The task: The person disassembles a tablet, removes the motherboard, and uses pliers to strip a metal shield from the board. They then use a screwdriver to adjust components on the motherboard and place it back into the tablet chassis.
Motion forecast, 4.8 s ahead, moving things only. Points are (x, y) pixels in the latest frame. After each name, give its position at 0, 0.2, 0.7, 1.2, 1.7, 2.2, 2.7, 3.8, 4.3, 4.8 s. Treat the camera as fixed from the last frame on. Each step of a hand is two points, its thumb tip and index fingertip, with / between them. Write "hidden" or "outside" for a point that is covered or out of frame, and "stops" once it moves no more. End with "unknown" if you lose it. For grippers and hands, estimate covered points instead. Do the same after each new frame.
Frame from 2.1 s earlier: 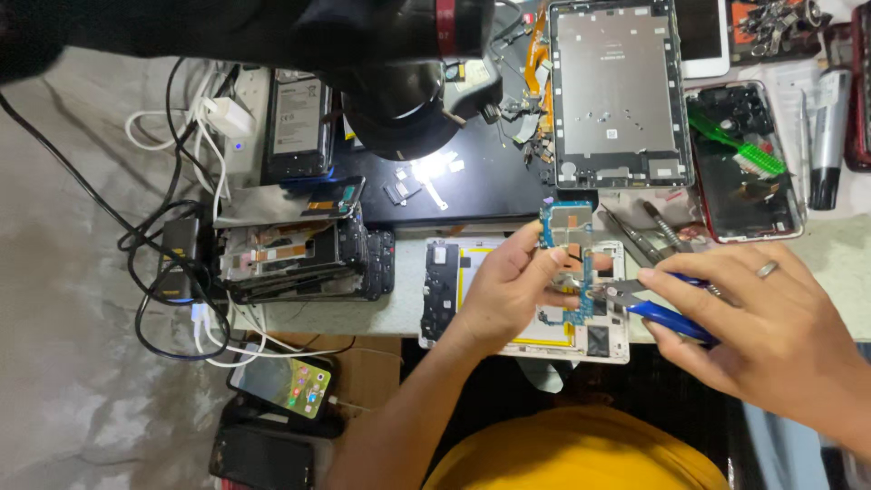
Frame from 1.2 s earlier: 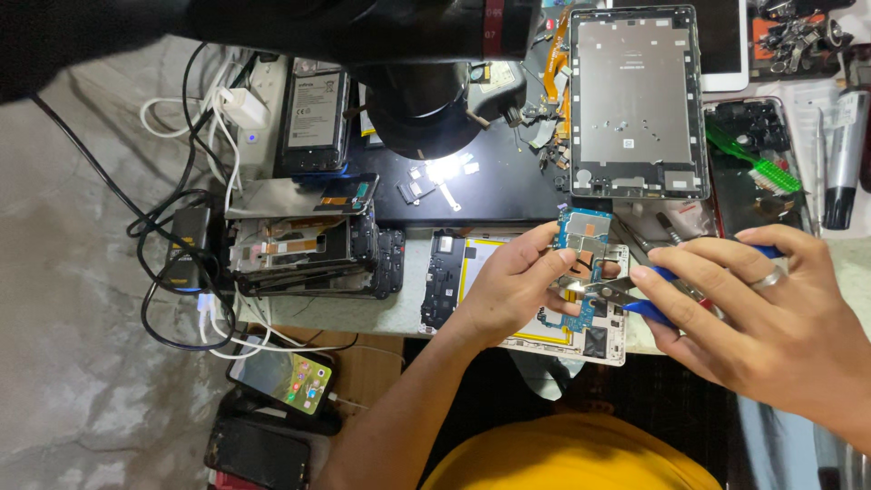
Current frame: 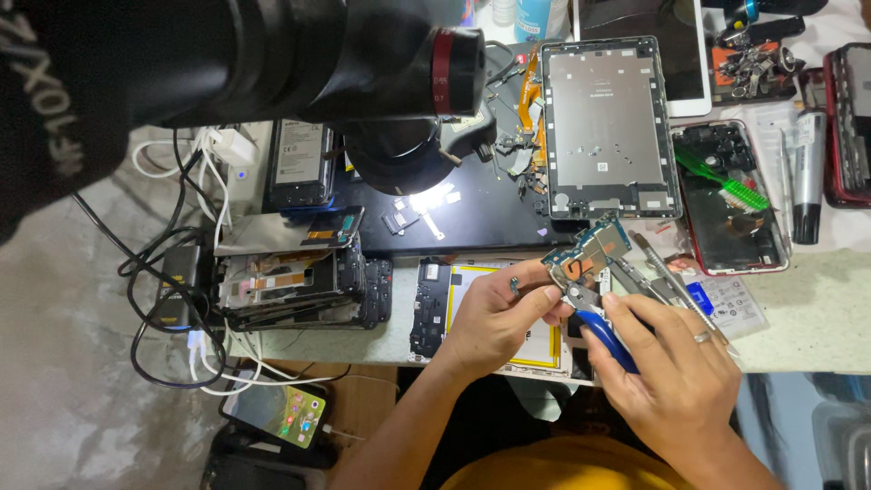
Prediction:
blue tablet motherboard: (578, 259) (585, 263) (584, 268) (584, 269) (583, 270) (578, 260) (577, 258) (576, 262) (579, 265) (586, 285)
blue-handled cutting pliers: (603, 321) (607, 324) (617, 325) (614, 312) (618, 311) (765, 282) (820, 279) (804, 267) (759, 296) (699, 277)
small metal shield piece: hidden hidden hidden (577, 278) (583, 281) (720, 238) (767, 228) (739, 246) stops
metal shield with copper patch: (611, 242) (617, 249) (623, 258) (624, 258) (617, 258) (609, 246) (612, 246) (609, 246) (613, 248) (624, 279)
left hand: (555, 291)/(574, 274) (555, 292)/(576, 281) (549, 293)/(568, 280) (550, 290)/(575, 283) (557, 295)/(571, 289) (551, 287)/(563, 274) (539, 271)/(555, 272) (540, 278)/(559, 276) (543, 282)/(557, 280) (548, 288)/(559, 286)
right hand: (597, 330)/(612, 298) (597, 335)/(614, 298) (606, 341)/(610, 302) (630, 324)/(611, 309) (638, 318)/(617, 304) (782, 303)/(770, 271) (803, 298)/(837, 271) (805, 294)/(825, 271) (735, 307)/(775, 268) (654, 295)/(661, 277)

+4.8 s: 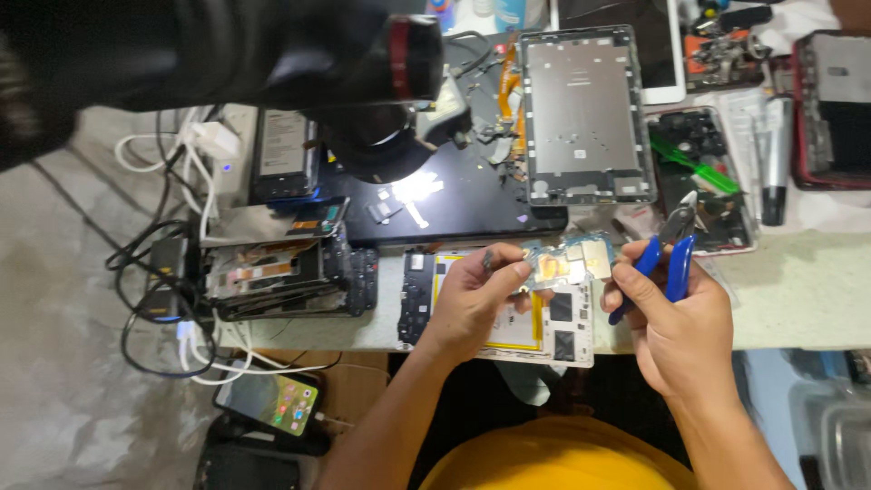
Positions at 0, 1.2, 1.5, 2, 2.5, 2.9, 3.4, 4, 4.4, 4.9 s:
blue tablet motherboard: (561, 265) (547, 235) (548, 235) (549, 234) (524, 251) (511, 251) (515, 252) stops
blue-handled cutting pliers: (667, 255) (643, 252) (649, 252) (650, 252) (623, 266) (630, 287) (615, 300) (623, 296) (624, 295) (631, 294)
metal shield with copper patch: (596, 259) (582, 236) (582, 236) (586, 236) (560, 253) (550, 254) (552, 253) stops
left hand: (524, 269)/(535, 268) (493, 245)/(527, 256) (497, 246)/(532, 254) (499, 247)/(531, 252) (535, 271)/(538, 259) (524, 260)/(532, 261) stops
right hand: (624, 274)/(632, 256) (596, 257)/(605, 237) (602, 256)/(606, 236) (602, 259)/(608, 237) (580, 276)/(585, 261) (618, 307)/(643, 299) (614, 329)/(631, 277) (609, 321)/(629, 274) (614, 318)/(628, 274) (625, 320)/(636, 271)

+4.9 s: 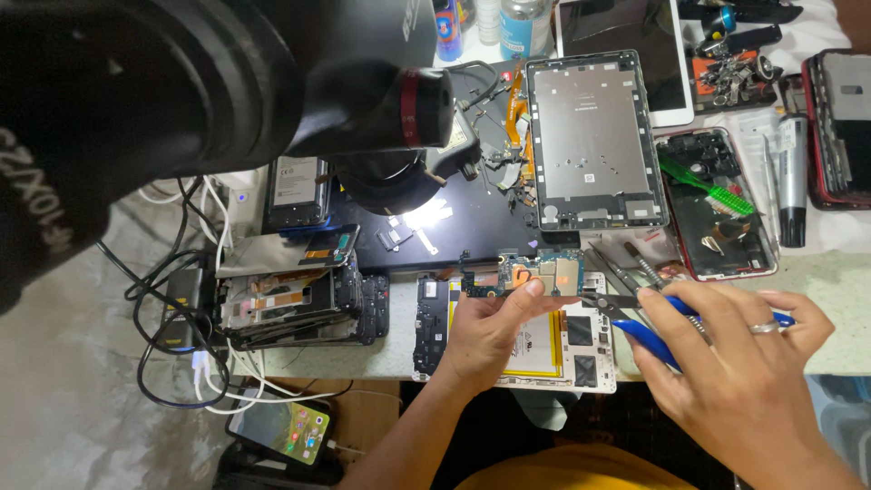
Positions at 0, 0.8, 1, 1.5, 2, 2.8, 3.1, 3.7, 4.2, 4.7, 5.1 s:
blue-handled cutting pliers: (644, 317) (641, 315) (642, 314) (641, 315) (640, 316) (629, 312) (629, 312) (630, 311) (632, 312) (633, 316) (620, 323)
left hand: (536, 285)/(559, 291) (540, 283)/(558, 283) (541, 282)/(557, 283) (542, 283)/(557, 278) (540, 283)/(555, 271) (537, 279)/(552, 269) (538, 280)/(553, 270) (536, 278)/(554, 275) (534, 278)/(552, 276) (531, 280)/(547, 275) (537, 282)/(560, 281)
right hand: (639, 344)/(649, 295) (633, 341)/(649, 293) (634, 338)/(648, 292) (629, 336)/(649, 293) (622, 341)/(645, 296) (607, 324)/(632, 291) (608, 320)/(631, 291) (609, 321)/(629, 290) (616, 326)/(631, 290) (619, 333)/(631, 295) (609, 341)/(616, 305)

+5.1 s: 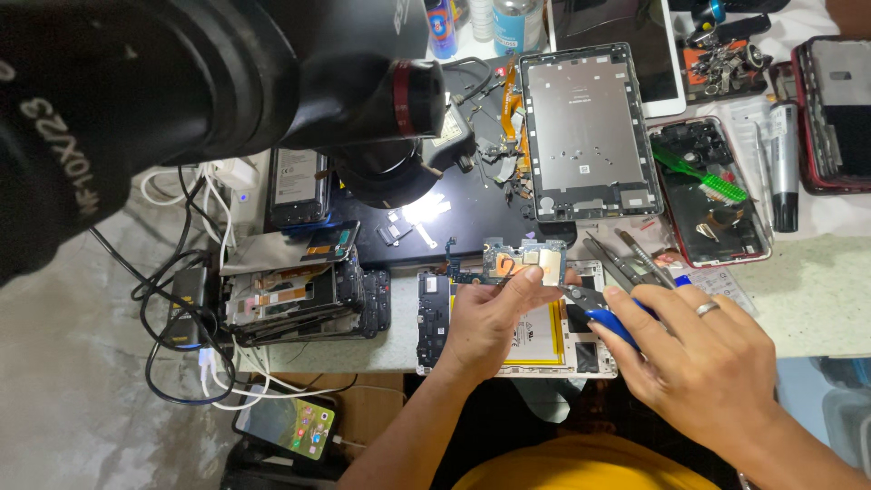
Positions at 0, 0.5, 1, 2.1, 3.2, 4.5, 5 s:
blue-handled cutting pliers: (615, 310) (621, 319) (626, 315) (619, 301) (611, 315) (606, 312) (605, 295)
left hand: (533, 273)/(556, 272) (532, 272)/(555, 270) (534, 274)/(557, 274) (527, 269)/(552, 271) (528, 268)/(553, 278) (518, 268)/(549, 276) (516, 265)/(548, 275)
right hand: (605, 329)/(611, 293) (599, 329)/(617, 296) (610, 334)/(610, 305) (617, 327)/(614, 280) (604, 335)/(604, 291) (616, 305)/(594, 315) (599, 322)/(608, 268)

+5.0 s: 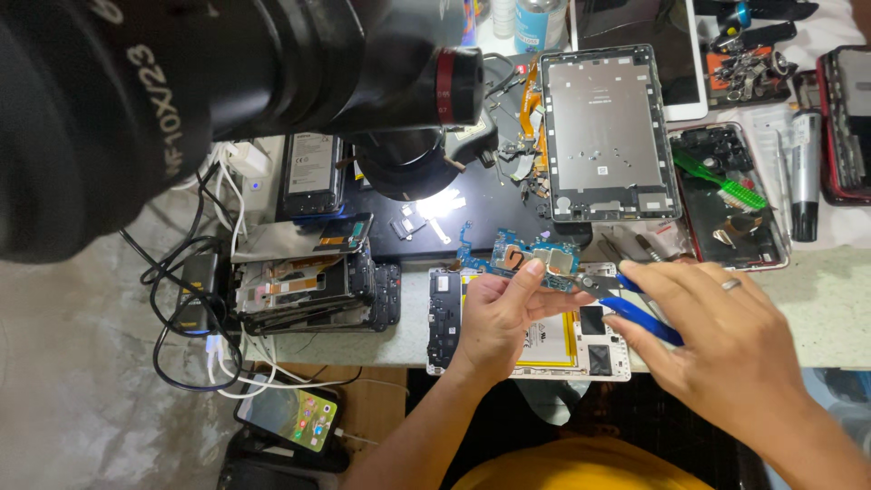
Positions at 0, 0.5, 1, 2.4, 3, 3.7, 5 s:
blue tablet motherboard: (524, 257) (524, 257) (530, 259) (549, 258) (546, 257) (546, 252) (547, 243)
blue-handled cutting pliers: (629, 298) (632, 301) (627, 307) (651, 292) (649, 293) (667, 304) (625, 313)
metal shield with copper patch: (559, 264) (560, 264) (567, 267) (584, 270) (581, 273) (579, 273) (572, 272)
left hand: (536, 264)/(567, 276) (535, 262)/(568, 274) (544, 265)/(574, 279) (573, 283)/(586, 278) (572, 283)/(584, 282) (568, 286)/(574, 269) (567, 282)/(586, 280)
right hand: (620, 325)/(633, 270) (623, 324)/(645, 279) (615, 323)/(624, 278) (641, 305)/(635, 286) (641, 317)/(649, 273) (659, 334)/(661, 285) (617, 329)/(629, 293)

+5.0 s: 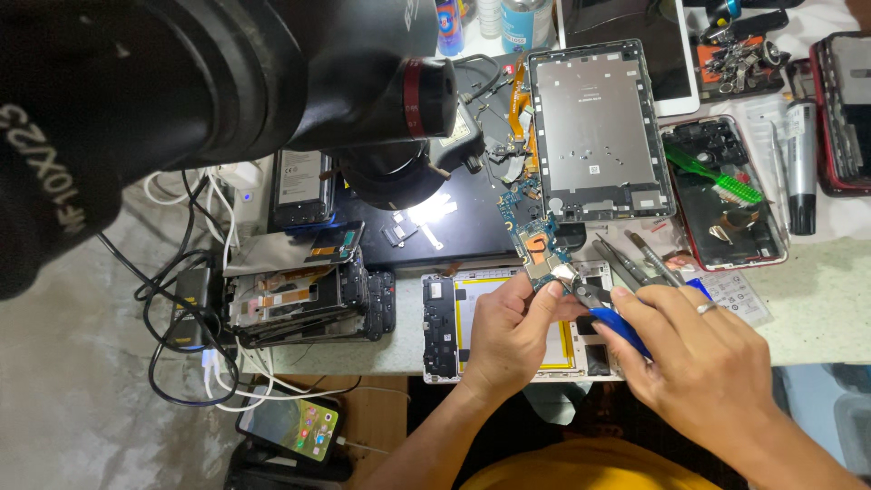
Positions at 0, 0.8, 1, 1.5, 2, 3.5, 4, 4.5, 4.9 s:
blue tablet motherboard: (536, 245) (555, 250) (547, 244) (545, 248) (553, 254) (558, 279) (538, 267) (528, 259) (523, 262)
blue-handled cutting pliers: (615, 313) (649, 283) (643, 285) (652, 302) (647, 310) (633, 326) (616, 338) (617, 326) (611, 329)
metal shield with copper patch: (562, 274) (582, 274) (574, 268) (570, 270) (574, 274) (584, 288) (575, 294) (577, 285) (579, 283)
left hand: (556, 284)/(576, 281) (572, 288)/(584, 290) (566, 282)/(583, 284) (560, 279)/(579, 274) (564, 280)/(581, 273) (570, 290)/(579, 273) (552, 279)/(572, 277) (541, 274)/(563, 274) (538, 275)/(559, 275)
right hand: (609, 329)/(618, 293) (644, 305)/(638, 265) (633, 307)/(639, 269) (639, 332)/(649, 275) (638, 331)/(647, 292) (624, 347)/(626, 302) (603, 351)/(614, 311) (630, 334)/(601, 309) (638, 328)/(596, 323)

